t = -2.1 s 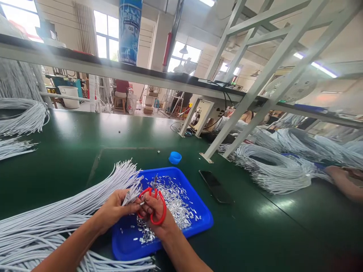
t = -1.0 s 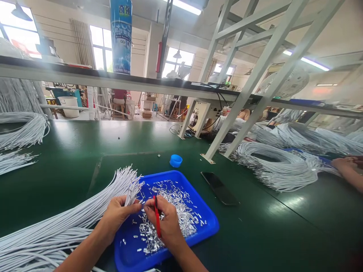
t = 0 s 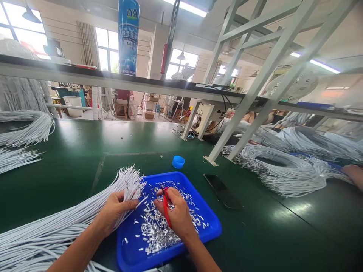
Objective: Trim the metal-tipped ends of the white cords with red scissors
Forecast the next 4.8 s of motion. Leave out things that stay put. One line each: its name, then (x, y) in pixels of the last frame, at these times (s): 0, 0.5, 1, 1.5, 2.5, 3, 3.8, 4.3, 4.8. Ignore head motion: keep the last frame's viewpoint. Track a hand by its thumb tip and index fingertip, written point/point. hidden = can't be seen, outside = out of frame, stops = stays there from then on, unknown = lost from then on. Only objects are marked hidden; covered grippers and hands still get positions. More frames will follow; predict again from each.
red-handled scissors: (166, 203) (157, 218) (156, 218) (155, 219) (161, 213) (159, 219) (162, 206) (169, 201) (167, 210)
left hand: (140, 201)/(142, 198) (143, 200)/(141, 203) (143, 199)/(143, 202) (142, 201)/(138, 212) (145, 200)/(143, 198) (146, 199)/(145, 200) (149, 206)/(141, 214) (150, 209)/(146, 212) (150, 196)/(148, 195)
right hand: (156, 199)/(158, 200) (147, 215)/(162, 225) (147, 216)/(163, 226) (146, 215)/(161, 227) (151, 208)/(157, 213) (150, 216)/(166, 222) (150, 205)/(148, 208) (158, 197)/(157, 199) (155, 207)/(160, 212)

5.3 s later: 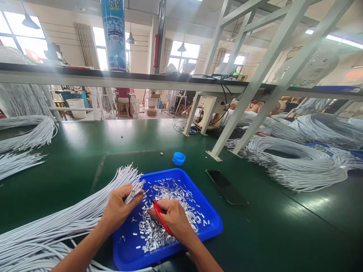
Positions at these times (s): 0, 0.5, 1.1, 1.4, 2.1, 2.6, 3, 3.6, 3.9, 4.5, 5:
red-handled scissors: (159, 213) (154, 213) (163, 204) (173, 203) (155, 217) (153, 217) (153, 215) (150, 210) (149, 211) (152, 203) (169, 190)
bunch of metal-tipped white cords: (90, 209) (89, 208) (88, 209) (88, 209) (84, 212) (84, 212) (84, 212) (85, 211) (83, 212) (80, 213) (77, 214)
left hand: (143, 195)/(143, 200) (141, 199)/(140, 207) (146, 205)/(139, 213) (142, 206)/(145, 204) (137, 197)/(138, 196) (138, 198)/(137, 203) (138, 196)/(133, 207) (142, 203)/(137, 213) (142, 206)/(139, 213) (142, 207)/(140, 209) (137, 208)/(135, 210)
right hand: (151, 210)/(167, 218) (143, 215)/(153, 220) (155, 195)/(157, 207) (161, 194)/(159, 200) (144, 213)/(160, 222) (144, 214)/(161, 222) (144, 214)/(155, 222) (145, 201)/(148, 212) (145, 203)/(146, 213) (144, 196)/(148, 206) (158, 186)/(162, 199)

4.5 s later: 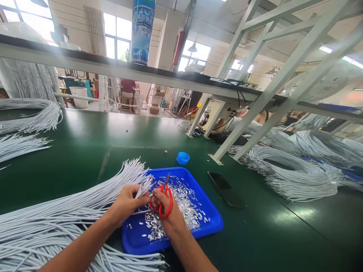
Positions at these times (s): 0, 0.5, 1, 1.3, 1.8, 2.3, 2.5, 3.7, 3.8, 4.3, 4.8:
red-handled scissors: (163, 196) (181, 186) (175, 192) (172, 196) (167, 207) (167, 208) (166, 208) (176, 198) (172, 203) (174, 202) (166, 208)
bunch of metal-tipped white cords: (95, 199) (93, 199) (96, 200) (97, 198) (100, 198) (102, 198) stops
left hand: (155, 199)/(151, 201) (151, 199)/(146, 201) (152, 203)/(151, 205) (154, 198)/(153, 202) (153, 188)/(152, 189) (154, 188)/(154, 190) (156, 191)/(152, 197) (155, 195)/(156, 194) (154, 194)/(153, 194) (152, 191)/(149, 191) (153, 190)/(150, 192)
right hand: (156, 189)/(158, 199) (171, 181)/(172, 193) unknown

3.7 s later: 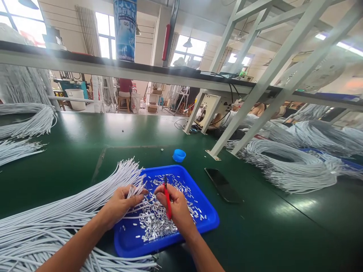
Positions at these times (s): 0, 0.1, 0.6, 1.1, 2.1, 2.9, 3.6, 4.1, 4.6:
red-handled scissors: (167, 196) (163, 202) (166, 201) (158, 208) (155, 206) (164, 198) (164, 201) (160, 207) (156, 207)
left hand: (145, 195)/(148, 193) (144, 194)/(145, 194) (142, 191)/(140, 191) (144, 190)/(142, 192) (142, 189)/(139, 197) (148, 197)/(142, 203) (148, 191)/(146, 188) (147, 188)/(145, 190) (146, 189)/(143, 200)
right hand: (157, 192)/(157, 196) (151, 199)/(154, 199) (155, 195)/(160, 205) (151, 205)/(167, 211) (146, 206)/(157, 211) (157, 189)/(157, 196) (152, 198)/(157, 201) (151, 202)/(168, 209) (147, 203)/(161, 212)

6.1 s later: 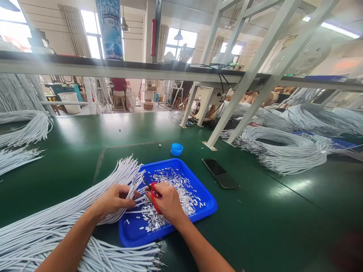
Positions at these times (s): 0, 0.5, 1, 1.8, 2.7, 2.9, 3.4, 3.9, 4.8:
red-handled scissors: (153, 193) (149, 196) (149, 202) (148, 201) (157, 189) (143, 199) (154, 193) (152, 195) (155, 194)
left hand: (139, 205)/(141, 198) (138, 206)/(138, 200) (134, 187)/(132, 188) (135, 186)/(131, 195) (139, 191)/(136, 195) (140, 194)/(137, 201) (138, 195)/(136, 201) (139, 195)/(134, 205) (139, 198)/(137, 197)
right hand: (148, 193)/(150, 196) (139, 192)/(139, 194) (140, 200)/(150, 207) (140, 202)/(147, 206) (146, 186)/(146, 188) (141, 194)/(145, 201) (146, 187)/(150, 196) (142, 192)/(142, 197) (141, 195)/(141, 194)

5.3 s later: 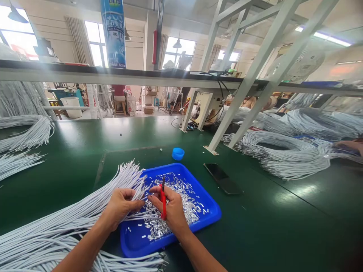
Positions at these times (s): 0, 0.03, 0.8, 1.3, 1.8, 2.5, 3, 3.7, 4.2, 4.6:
red-handled scissors: (163, 198) (163, 198) (159, 207) (159, 207) (162, 199) (171, 191) (158, 208) (156, 211) (154, 211) (156, 198)
left hand: (147, 202)/(143, 204) (148, 203)/(142, 205) (141, 188)/(141, 193) (142, 190)/(142, 195) (143, 190)/(143, 197) (146, 202)/(148, 201) (141, 198)/(136, 198) (140, 195)/(139, 199) (141, 194)/(138, 203) (144, 199)/(141, 204)
right hand: (149, 197)/(149, 192) (149, 197)/(149, 192) (147, 204)/(153, 207) (150, 203)/(166, 210) (149, 199)/(151, 200) (164, 182)/(163, 192) (148, 205)/(160, 210) (150, 209)/(164, 213) (149, 208)/(160, 213) (146, 196)/(145, 200)

